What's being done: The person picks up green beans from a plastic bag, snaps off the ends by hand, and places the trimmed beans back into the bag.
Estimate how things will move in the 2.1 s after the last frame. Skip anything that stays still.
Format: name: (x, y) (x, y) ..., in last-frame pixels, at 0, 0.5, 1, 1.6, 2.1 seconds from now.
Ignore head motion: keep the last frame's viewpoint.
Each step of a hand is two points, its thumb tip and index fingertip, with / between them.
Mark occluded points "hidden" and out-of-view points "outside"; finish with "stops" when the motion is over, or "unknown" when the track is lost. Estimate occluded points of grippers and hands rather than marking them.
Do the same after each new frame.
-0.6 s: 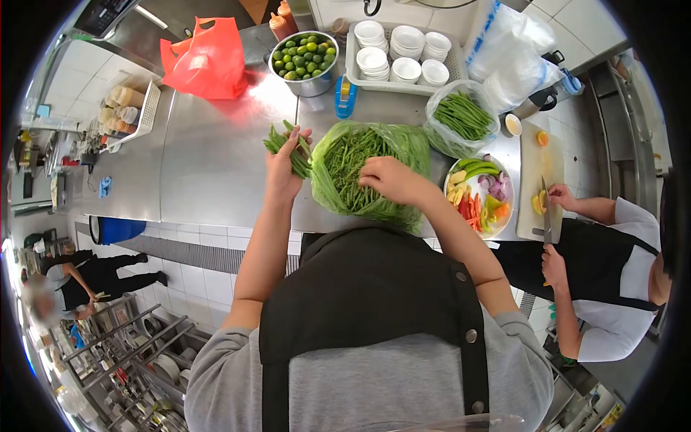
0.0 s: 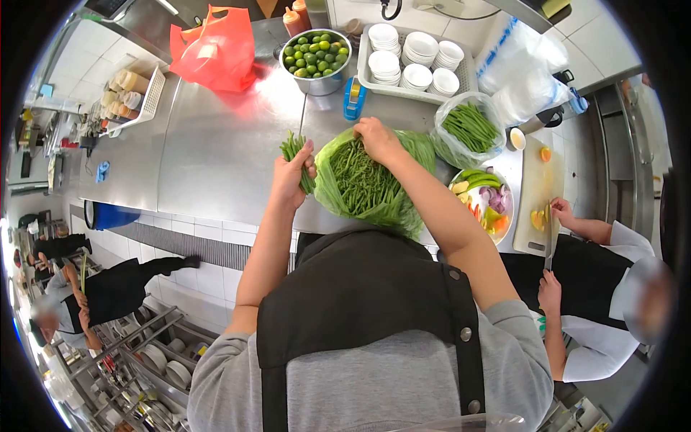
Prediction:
bunch of green beans: (299, 162) (336, 139) (348, 139) (317, 140) (307, 150)
left hand: (309, 144)/(312, 147) (355, 146)/(351, 142) (363, 153)/(359, 148) (330, 125)/(325, 121) (313, 133)/(313, 131)
right hand: (367, 137)/(358, 135) (367, 139)/(364, 137) (373, 141)/(374, 137) (343, 170)/(358, 166) (380, 194)/(379, 185)

